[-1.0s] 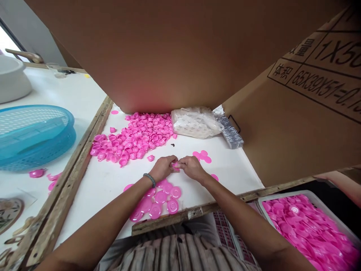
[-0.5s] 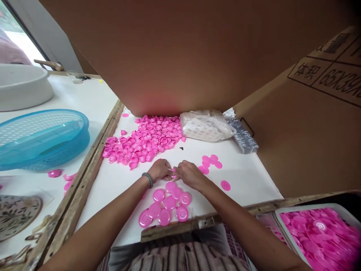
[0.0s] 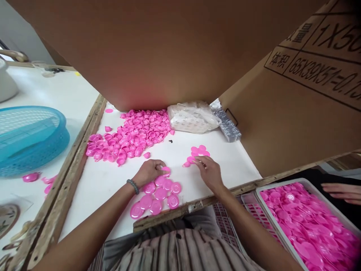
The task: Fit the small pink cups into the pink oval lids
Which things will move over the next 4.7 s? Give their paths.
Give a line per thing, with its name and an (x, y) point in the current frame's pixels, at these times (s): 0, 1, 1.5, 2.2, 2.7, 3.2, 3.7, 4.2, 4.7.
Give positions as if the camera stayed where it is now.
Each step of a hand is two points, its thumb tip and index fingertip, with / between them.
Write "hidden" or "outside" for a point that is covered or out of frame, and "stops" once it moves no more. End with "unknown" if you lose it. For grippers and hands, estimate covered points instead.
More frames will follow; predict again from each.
pink oval lid: (187, 164) (211, 173) (212, 176) (204, 176) (197, 181) (192, 182) hidden hidden hidden
pink oval lid: hidden (195, 161) (195, 161) (195, 161) (195, 161) (195, 161) (188, 162) (180, 161) (178, 163)
left hand: (169, 173)/(165, 171) (212, 177)/(211, 171) (216, 176)/(210, 173) (206, 175)/(201, 172) (198, 181)/(193, 173) (190, 181)/(189, 175) (183, 181)/(181, 179) (154, 166)/(148, 168) (179, 166)/(177, 158)
right hand: (194, 164)/(190, 161) (217, 173)/(214, 176) (214, 173)/(212, 173) (207, 174)/(201, 175) (199, 182)/(199, 184) (192, 186)/(189, 181) (188, 165)/(188, 166) (148, 155)/(148, 157) (183, 159)/(181, 163)

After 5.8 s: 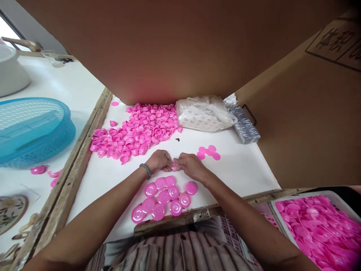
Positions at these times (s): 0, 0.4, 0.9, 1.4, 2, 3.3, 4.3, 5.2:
pink oval lid: (200, 156) (200, 156) (182, 156) (181, 153) (168, 157) (165, 162) hidden hidden
pink oval lid: hidden hidden hidden (203, 149) (203, 149) (203, 149) (167, 160) (167, 160)
left hand: (177, 165)/(171, 160) (180, 170)/(176, 166) (178, 160)/(173, 155) (173, 157)/(172, 153) (168, 161)/(165, 151) unknown
right hand: (174, 164)/(174, 167) (189, 164)/(185, 160) (181, 147)/(179, 150) (179, 129)/(180, 136) (171, 154)/(170, 157) (165, 161)/(168, 164) (168, 143)/(166, 145) (171, 158)/(165, 161)

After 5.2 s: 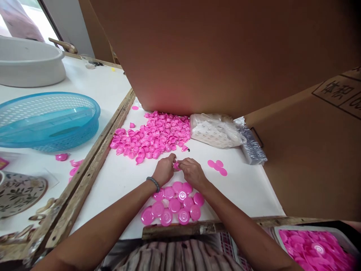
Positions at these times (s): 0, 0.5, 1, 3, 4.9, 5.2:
pink oval lid: (212, 163) (212, 163) (212, 163) (212, 163) (181, 169) (183, 175)
left hand: (176, 168)/(177, 160) (182, 172)/(177, 164) (179, 170)/(174, 165) (177, 166)/(175, 166) (184, 168)/(178, 163) (186, 172)/(185, 169)
right hand: (183, 165)/(177, 167) (182, 163)/(179, 164) (175, 167)/(179, 173) (190, 161)/(186, 161) (183, 171)/(182, 171) (192, 168)/(190, 166)

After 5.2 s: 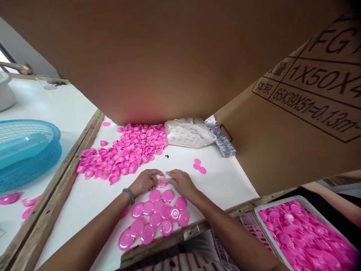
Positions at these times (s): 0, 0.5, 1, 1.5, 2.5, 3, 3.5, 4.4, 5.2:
pink oval lid: (197, 166) (168, 175) (157, 176) (155, 177) (155, 179) (156, 187) (156, 187) hidden hidden
pink oval lid: (197, 161) (197, 161) (197, 161) (197, 161) (197, 161) (197, 161) (197, 161) (189, 167) (183, 170)
small pink cup: hidden hidden hidden (173, 149) (173, 149) (173, 149) (179, 153) (189, 165) (180, 170)
small pink cup: hidden (157, 152) (158, 155) (155, 174) hidden hidden hidden hidden hidden
left hand: (163, 180)/(163, 178) (160, 182)/(157, 177) (158, 178)/(157, 169) (157, 178)/(157, 169) (158, 179)/(153, 172) (160, 183)/(156, 181) (168, 167)/(166, 168) (179, 173)/(178, 165) (180, 173)/(178, 169)
right hand: (170, 175)/(168, 173) (171, 170)/(171, 175) (160, 156)/(160, 160) (163, 176)/(159, 181) (155, 182)/(156, 182) (168, 159)/(164, 161) (183, 153)/(179, 152) (189, 166)/(188, 169) (182, 169)/(180, 166)

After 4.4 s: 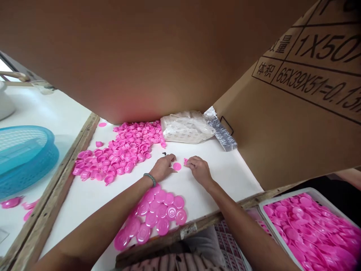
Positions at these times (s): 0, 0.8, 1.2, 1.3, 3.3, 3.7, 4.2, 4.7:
pink oval lid: (177, 166) (176, 170) (175, 175) (174, 174) hidden hidden hidden hidden
pink oval lid: (201, 166) (201, 166) (201, 166) (201, 166) (161, 171) stops
small pink cup: (186, 162) (176, 167) hidden hidden hidden hidden hidden hidden
small pink cup: (164, 145) (164, 145) (164, 145) (164, 145) (163, 146) (163, 149) (169, 153) (155, 166)
left hand: (176, 170)/(175, 162) (177, 170)/(174, 166) (178, 174)/(170, 169) (179, 173)/(170, 169) (162, 173)/(158, 164) (161, 172)/(158, 166) (153, 171)/(155, 167) (158, 171)/(155, 163)
right hand: (186, 163)/(185, 167) (179, 166)/(176, 164) (175, 177)/(177, 179) (175, 177)/(178, 178) (166, 148)/(165, 152) (163, 150)/(164, 149) (169, 154)/(166, 153) (160, 167)/(157, 169)

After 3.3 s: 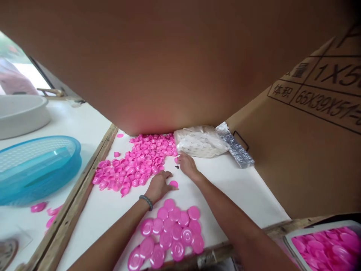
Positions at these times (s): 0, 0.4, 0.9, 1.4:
small pink cup: (177, 160) (178, 162) (183, 167) (169, 180)
left hand: (177, 187)/(172, 177) (175, 187)/(171, 179) (167, 185)/(169, 181) (172, 185)/(169, 176)
right hand: (180, 162)/(179, 165) (177, 163)/(178, 163) (183, 167)/(180, 166) (175, 181)/(171, 183)

